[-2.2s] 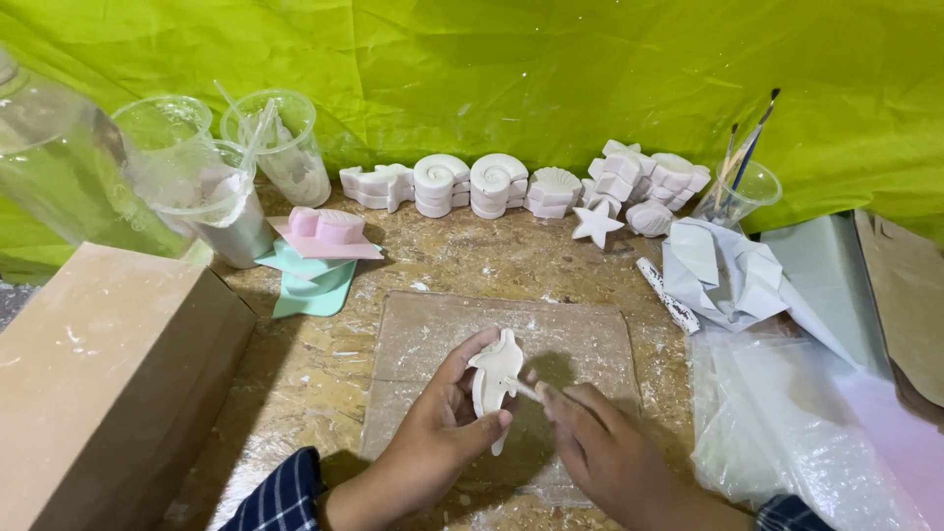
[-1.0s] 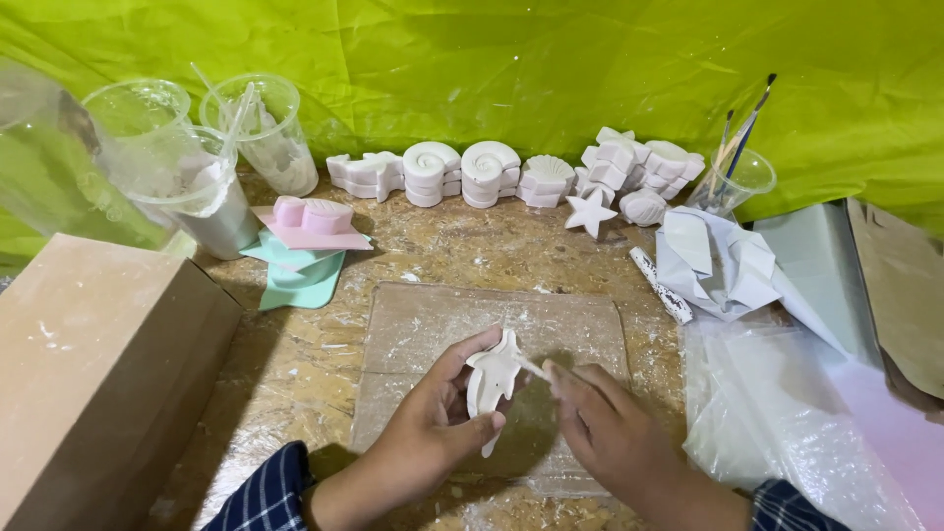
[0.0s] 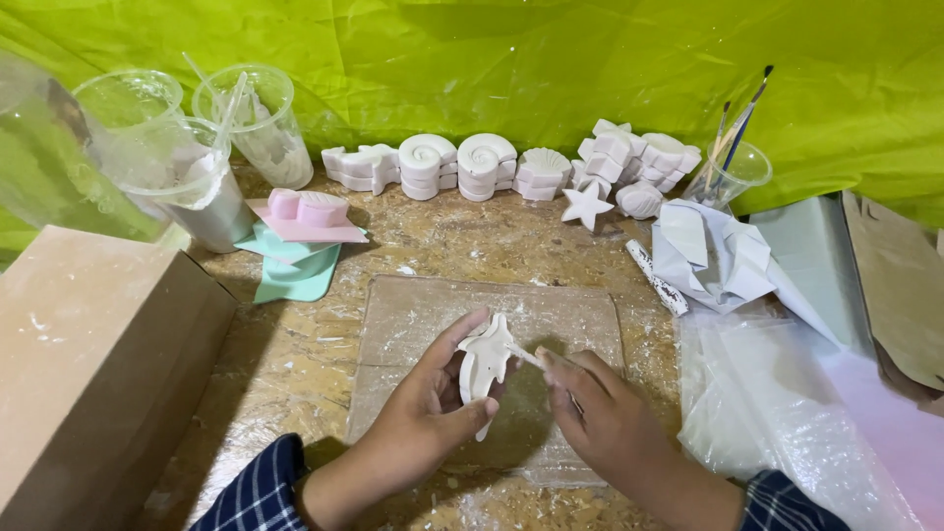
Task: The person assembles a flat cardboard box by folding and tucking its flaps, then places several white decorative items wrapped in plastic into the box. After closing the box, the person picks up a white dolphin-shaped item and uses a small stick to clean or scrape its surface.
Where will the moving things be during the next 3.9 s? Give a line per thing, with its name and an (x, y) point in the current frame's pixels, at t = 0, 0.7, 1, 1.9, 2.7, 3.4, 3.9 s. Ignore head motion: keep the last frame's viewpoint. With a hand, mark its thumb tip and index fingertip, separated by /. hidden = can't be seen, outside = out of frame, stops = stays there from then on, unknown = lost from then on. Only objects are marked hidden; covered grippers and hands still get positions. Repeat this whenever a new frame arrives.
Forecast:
small wooden stick: (529, 358) (519, 380) (522, 377) (522, 385) (508, 403) (523, 379) (528, 369)
left hand: (496, 405)/(485, 311) (497, 400)/(481, 306) (500, 404)/(482, 307) (501, 411)/(481, 308) (501, 416)/(482, 309) (499, 424)/(488, 313) (501, 426)/(494, 320)
right hand: (558, 397)/(545, 356) (552, 416)/(534, 379) (553, 412)/(536, 374) (551, 423)/(534, 380) (539, 438)/(528, 398) (554, 421)/(537, 378) (563, 404)/(546, 370)

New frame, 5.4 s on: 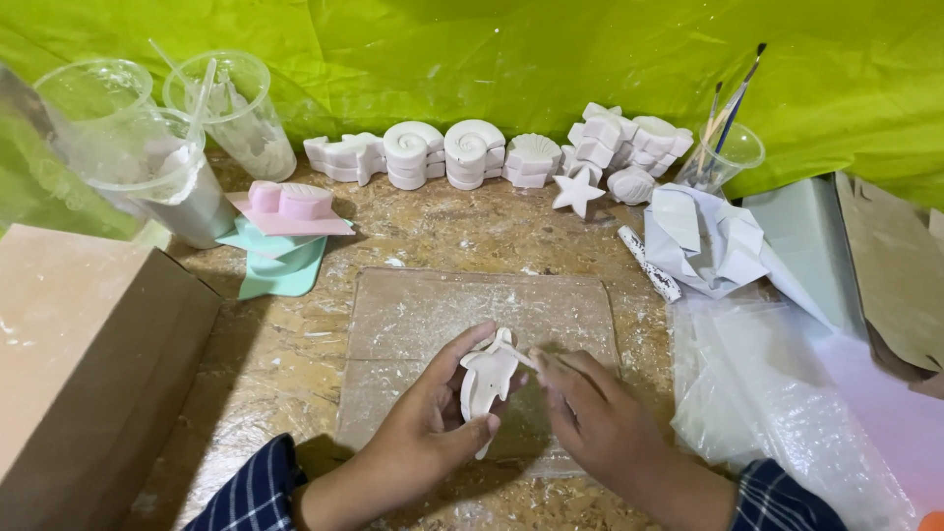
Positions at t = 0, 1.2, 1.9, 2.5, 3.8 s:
white plaster dolphin: (488, 378) (511, 409) (496, 379) (462, 364) (462, 367)
small wooden stick: (524, 360) (551, 348) (548, 337) (517, 371) (502, 386)
left hand: (500, 423)/(496, 322) (514, 453)/(501, 325) (508, 425)/(488, 356) (436, 338)/(463, 344) (438, 342)/(459, 352)
right hand: (553, 398)/(539, 358) (533, 379)/(523, 359) (536, 373)/(527, 375) (542, 391)/(527, 371) (541, 429)/(520, 381)

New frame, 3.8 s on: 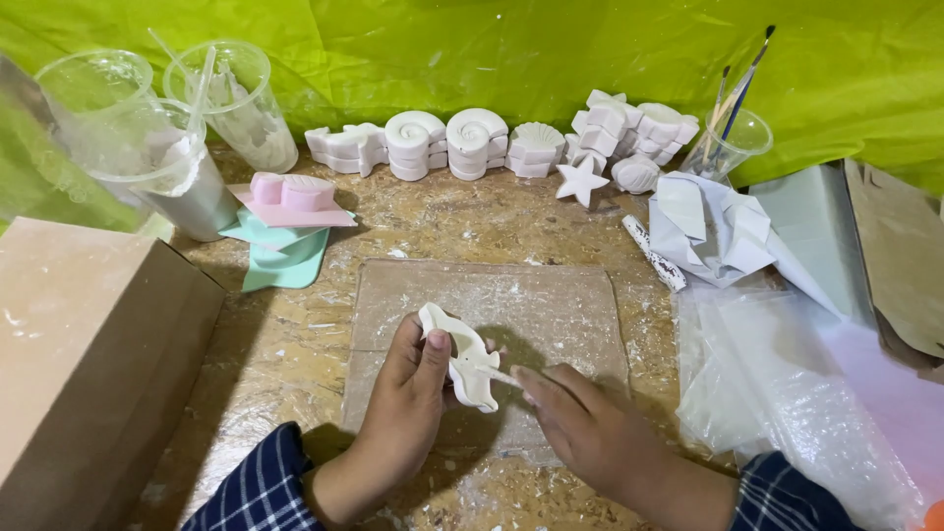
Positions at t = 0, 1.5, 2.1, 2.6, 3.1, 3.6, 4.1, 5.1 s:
white plaster dolphin: (465, 358) (462, 388) (460, 387) (461, 393) (468, 399) (472, 403) stops
small wooden stick: (504, 378) (498, 376) (490, 396) (499, 391) (492, 394) (490, 398) (496, 373) (512, 358)
left hand: (441, 333)/(462, 343) (446, 332)/(481, 350) (443, 329)/(479, 344) (455, 331)/(493, 345) (461, 340)/(501, 347) (464, 345)/(504, 347) stops
right hand: (543, 421)/(523, 373) (538, 410)/(516, 371) (533, 420)/(512, 389) (539, 411)/(517, 389) (535, 414)/(513, 394) (535, 420)/(512, 395) (544, 408)/(522, 377) (551, 392)/(533, 359)

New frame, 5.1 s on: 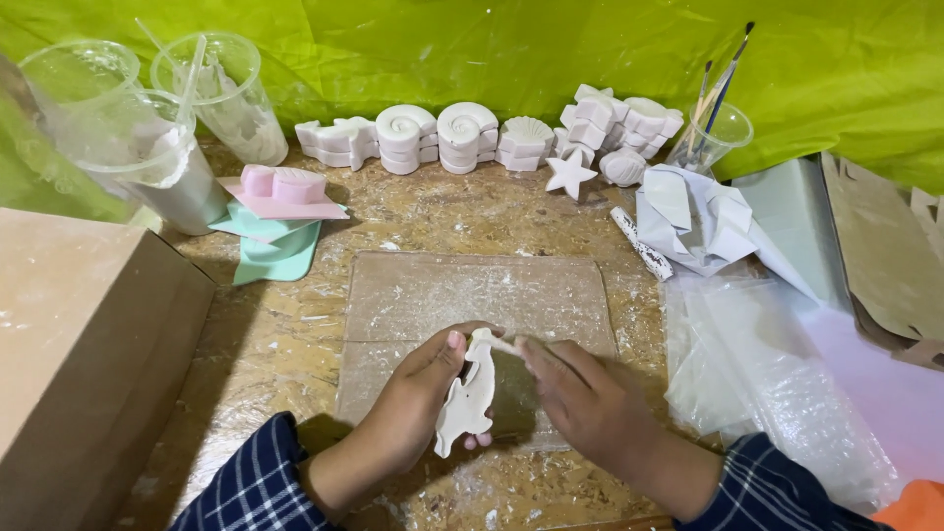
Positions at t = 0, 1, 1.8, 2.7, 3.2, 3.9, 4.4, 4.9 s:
white plaster dolphin: (469, 394) (470, 395) (465, 388) (457, 377) (458, 381) (452, 378) (446, 369) (438, 359)
small wooden stick: (506, 347) (503, 357) (483, 382) (493, 363) (491, 364) (482, 395) (476, 391) (481, 370)
left hand: (464, 339)/(498, 336) (461, 336)/(501, 340) (451, 333)/(490, 329) (436, 324)/(474, 332) (443, 324)/(483, 340) (437, 319)/(480, 332) (427, 313)/(468, 317) (391, 322)/(437, 308)
right hand: (544, 380)/(527, 347) (539, 381)/(521, 353) (526, 400)/(506, 378) (532, 386)/(515, 359) (529, 393)/(514, 359) (525, 408)/(504, 387) (516, 405)/(501, 384) (513, 413)/(501, 370)

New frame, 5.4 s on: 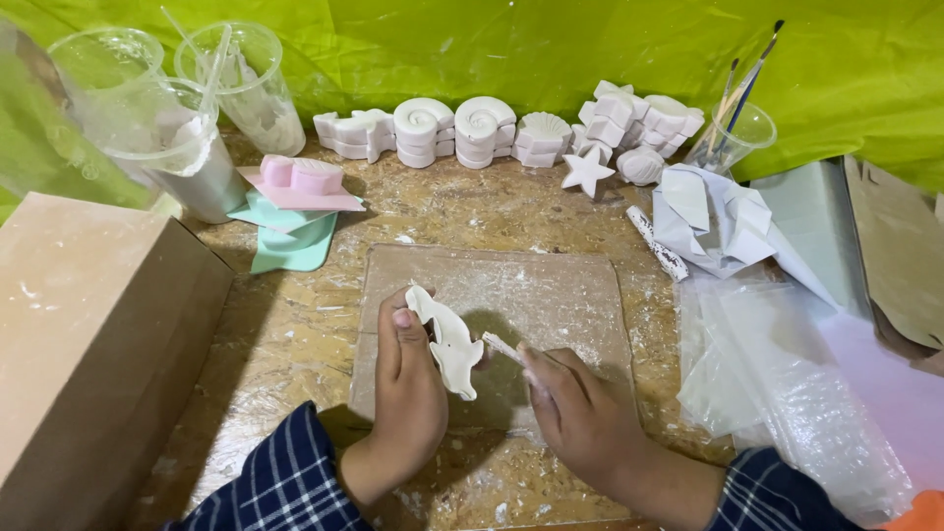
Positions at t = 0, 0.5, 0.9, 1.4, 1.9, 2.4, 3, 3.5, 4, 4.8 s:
white plaster dolphin: (448, 344) (448, 342) (447, 341) (449, 344) (447, 344) (449, 345) (446, 338) (444, 337) (445, 338) (477, 377)
small wooden stick: (506, 350) (493, 361) (494, 351) (486, 372) (485, 370) (488, 373) (474, 390) (472, 390) (471, 398) (488, 369)
left hand: (401, 313)/(435, 298) (401, 312)/(438, 304) (397, 314)/(432, 305) (400, 314)/(437, 307) (400, 314)/(435, 304) (399, 315)/(437, 309) (396, 314)/(431, 300) (392, 307)/(429, 311) (397, 307)/(435, 303) (454, 324)/(485, 334)
right hand: (536, 386)/(527, 349) (523, 410)/(512, 362) (525, 395)/(515, 353) (521, 413)/(510, 374) (519, 412)/(507, 372) (519, 414)/(503, 368) (513, 424)/(501, 392) (513, 424)/(499, 393) (513, 423)/(494, 400) (531, 401)/(515, 380)

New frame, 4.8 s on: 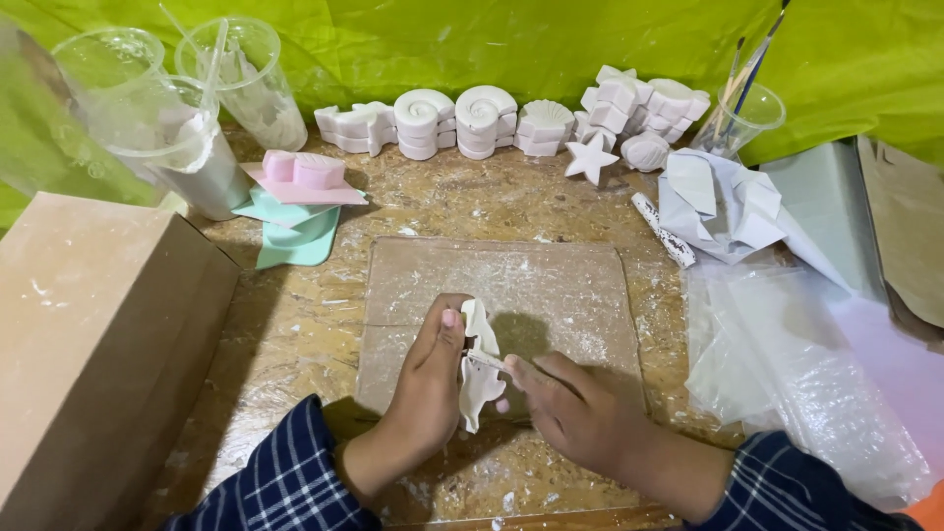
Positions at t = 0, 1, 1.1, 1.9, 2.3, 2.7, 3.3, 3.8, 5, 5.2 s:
small wooden stick: (491, 360) (502, 348) (497, 361) (493, 369) (507, 353) (499, 367) (506, 347) (500, 358) (503, 352) (486, 376)
right hand: (535, 391)/(518, 370) (556, 385)/(526, 356) (547, 385)/(522, 368) (548, 391)/(520, 374) (557, 380)/(532, 354) (546, 384)/(521, 369) (550, 376)/(529, 349) (542, 384)/(520, 357) (546, 380)/(523, 354) (541, 390)/(511, 375)

